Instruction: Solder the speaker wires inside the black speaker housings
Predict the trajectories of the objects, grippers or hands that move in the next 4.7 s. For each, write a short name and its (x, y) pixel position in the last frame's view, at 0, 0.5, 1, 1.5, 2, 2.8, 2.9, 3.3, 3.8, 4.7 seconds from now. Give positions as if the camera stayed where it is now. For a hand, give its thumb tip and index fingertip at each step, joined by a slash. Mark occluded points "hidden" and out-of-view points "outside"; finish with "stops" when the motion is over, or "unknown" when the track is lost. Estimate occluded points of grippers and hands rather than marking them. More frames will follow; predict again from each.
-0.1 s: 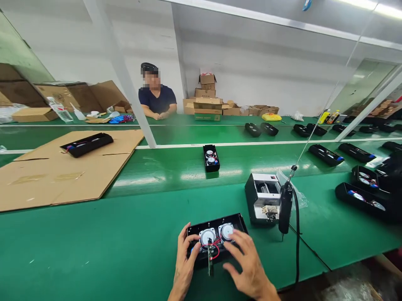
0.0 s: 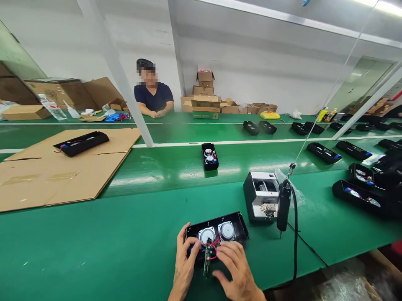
black speaker housing: (216, 237) (216, 237) (216, 238) (216, 236) (217, 228) (216, 224) (216, 224) (217, 226) (216, 225) (218, 236)
black electric screwdriver: (284, 206) (284, 206) (284, 206) (284, 206) (284, 206) (284, 206) (284, 206) (284, 206) (284, 206) (290, 212)
small green circuit board: (207, 261) (207, 255) (206, 245) hidden hidden hidden hidden hidden hidden hidden
left hand: (196, 241)/(198, 245) (200, 237)/(197, 252) (198, 240)/(200, 239) (200, 256)/(210, 248) (207, 253)/(213, 243) (210, 239)/(202, 237) (210, 239)/(203, 236) (210, 245)/(206, 241) (210, 239)/(205, 236) (213, 250)/(209, 251)
right hand: (222, 264)/(216, 254) (218, 261)/(211, 251) (213, 236)/(205, 238) (218, 256)/(213, 256) (217, 247)/(210, 242) (212, 240)/(206, 226) (213, 238)/(207, 226) (212, 243)/(207, 232) (209, 241)/(207, 229) (279, 207)/(286, 204)

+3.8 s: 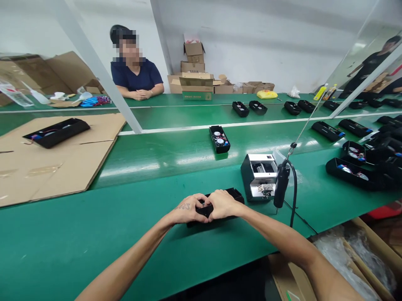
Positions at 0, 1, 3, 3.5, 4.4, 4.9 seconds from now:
black speaker housing: (215, 207) (217, 216) (224, 212) (216, 215) stops
black electric screwdriver: (281, 185) (287, 190) (236, 219) (263, 206) (282, 211) (267, 209)
left hand: (209, 220)/(204, 218) (213, 229)/(209, 230) (219, 223)/(225, 216) (216, 226)/(216, 225) (226, 226)/(227, 222) (226, 226)/(227, 221)
right hand: (209, 221)/(206, 211) (275, 187)/(282, 183) (214, 223)/(219, 216) (242, 204)/(247, 194) (261, 207)/(267, 199) (248, 207)/(254, 199)

